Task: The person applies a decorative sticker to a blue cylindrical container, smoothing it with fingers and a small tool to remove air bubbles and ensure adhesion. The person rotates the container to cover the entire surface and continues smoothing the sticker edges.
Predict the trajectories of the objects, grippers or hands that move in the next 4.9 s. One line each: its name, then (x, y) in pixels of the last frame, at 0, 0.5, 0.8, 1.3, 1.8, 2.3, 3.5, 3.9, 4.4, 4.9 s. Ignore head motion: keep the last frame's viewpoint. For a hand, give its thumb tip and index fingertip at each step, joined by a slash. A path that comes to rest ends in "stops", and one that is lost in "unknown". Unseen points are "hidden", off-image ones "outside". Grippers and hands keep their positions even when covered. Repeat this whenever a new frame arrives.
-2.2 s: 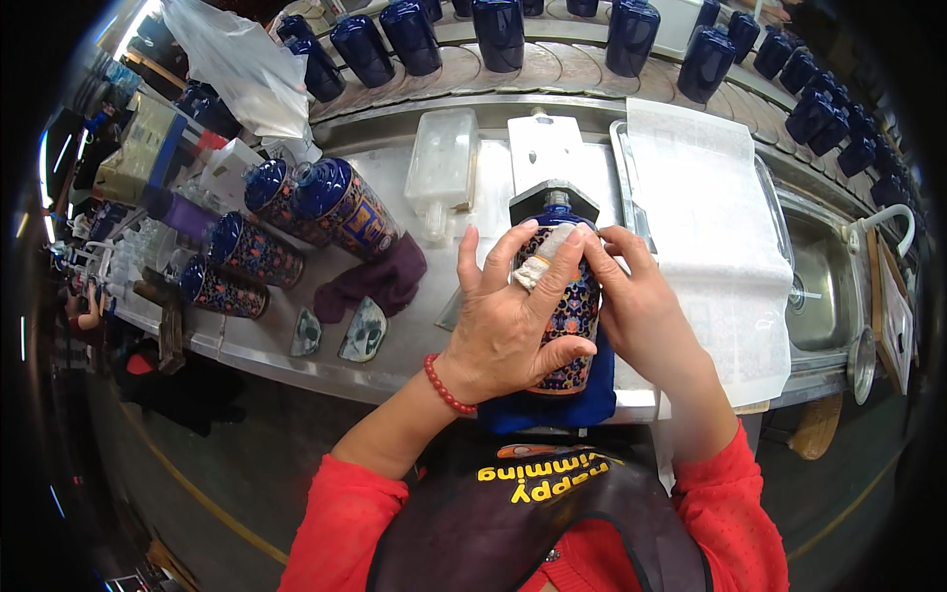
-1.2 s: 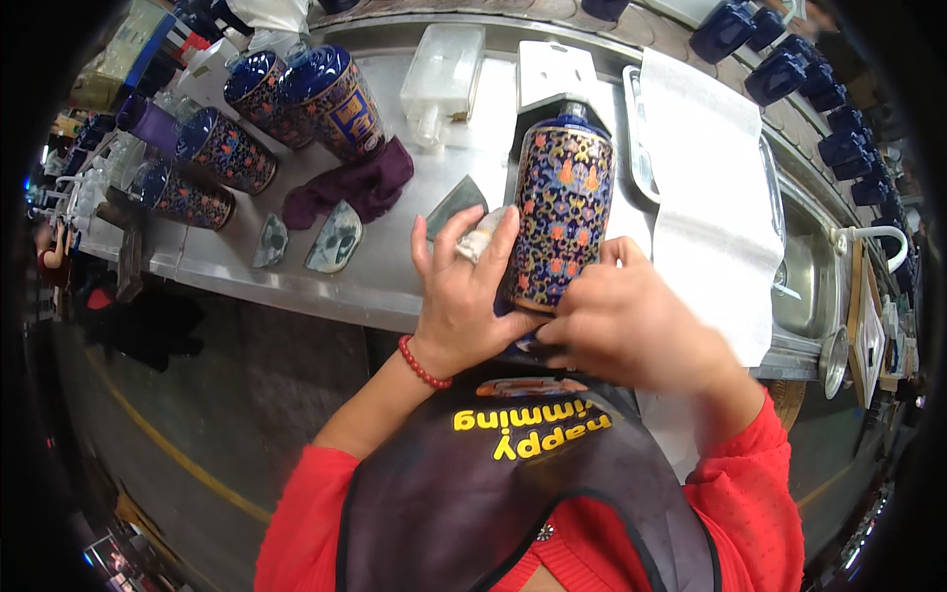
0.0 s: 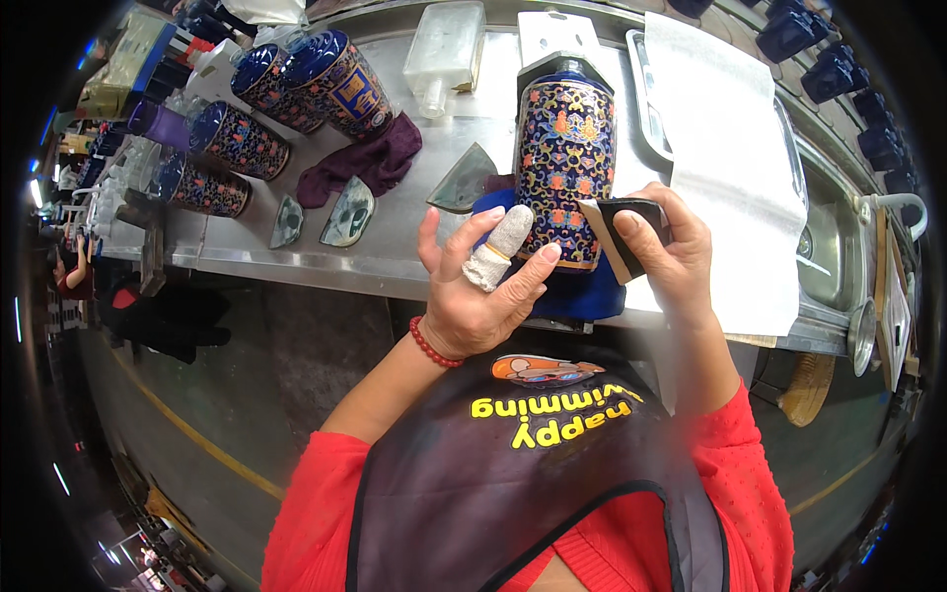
small black squeegee: (624, 235) (578, 217) (597, 226) (640, 202) (637, 217) (645, 214) (636, 214) (624, 201) (618, 200) (614, 200)
left hand: (536, 284)/(550, 251) (558, 275)/(514, 179) (559, 274)/(515, 181) (555, 311)/(548, 228) (536, 203)/(526, 149) (553, 194)/(528, 140) (546, 192)/(530, 130) (540, 189)/(542, 162) (542, 190)/(546, 166) (534, 195)/(555, 174)
right hand: (619, 226)/(620, 221) (575, 224)/(573, 198) (588, 182)/(586, 167) (633, 189)/(638, 184) (631, 207)/(634, 207) (637, 206)/(640, 198) (639, 205)/(639, 164) (628, 188)/(623, 167) (621, 189)/(618, 167) (618, 187)/(614, 167)

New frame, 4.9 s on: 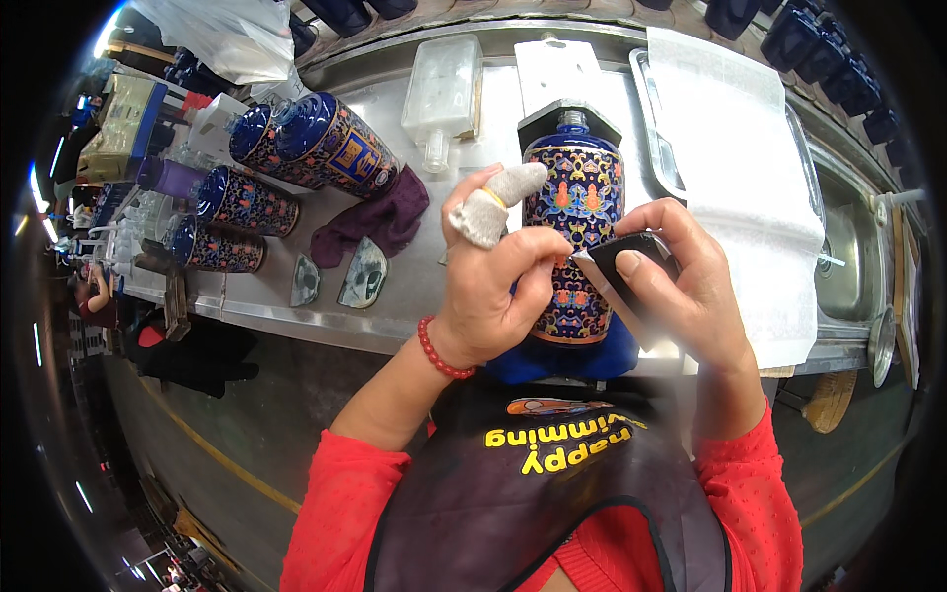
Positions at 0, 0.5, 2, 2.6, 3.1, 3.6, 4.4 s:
small black squeegee: (623, 268) (623, 270) (646, 292) (646, 291) (646, 286) hidden hidden
left hand: (542, 263)/(562, 244) (532, 276)/(555, 272) (556, 264)/(539, 200) (557, 257)/(536, 195) (559, 255)/(535, 193) (555, 250)/(533, 181) (557, 257)/(532, 188)
right hand: (627, 256)/(622, 230) (625, 258)/(623, 235) (635, 299)/(649, 277) (634, 299)/(646, 277) (635, 298)/(649, 270) (643, 280)/(633, 234) (622, 297)/(582, 256)

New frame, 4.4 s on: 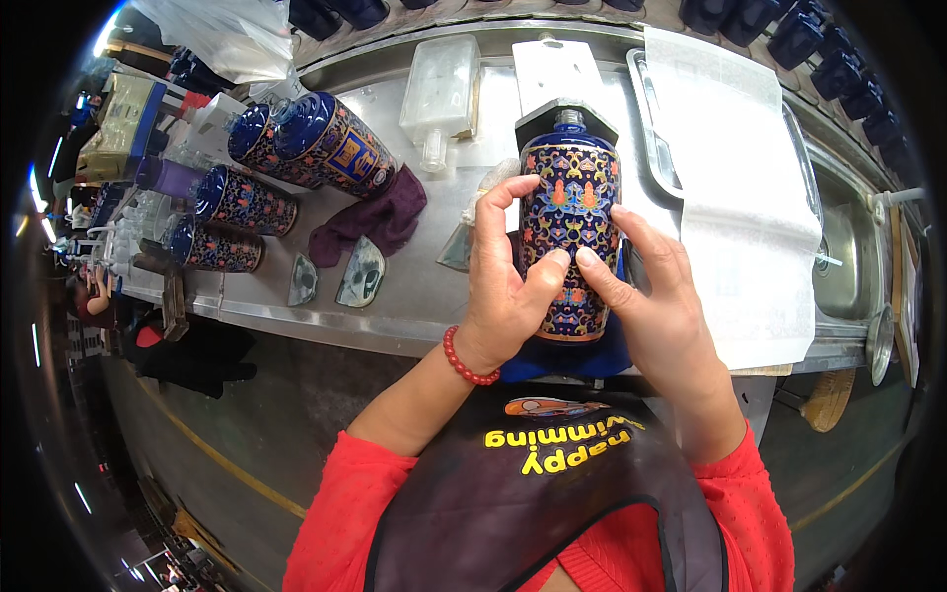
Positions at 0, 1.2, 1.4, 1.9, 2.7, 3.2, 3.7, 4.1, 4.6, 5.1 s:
small black squeegee: hidden hidden (638, 257) (637, 254) (613, 227) (594, 209) (570, 326) hidden hidden hidden
left hand: (554, 255)/(529, 187) (551, 241)/(526, 186) (556, 239)/(522, 180) (551, 231)/(514, 172) (590, 327)/(577, 212) (569, 311)/(545, 203) (546, 295)/(522, 181) (566, 286)/(559, 190) (566, 286)/(561, 194) (568, 292)/(563, 186)
right hand: (620, 295)/(579, 254) (619, 284)/(590, 242) (617, 275)/(587, 241) (626, 274)/(596, 230) (637, 268)/(622, 212) (614, 250)/(612, 229) (593, 323)/(588, 301) (637, 240)/(594, 197) (627, 244)/(584, 195) (644, 233)/(617, 174)

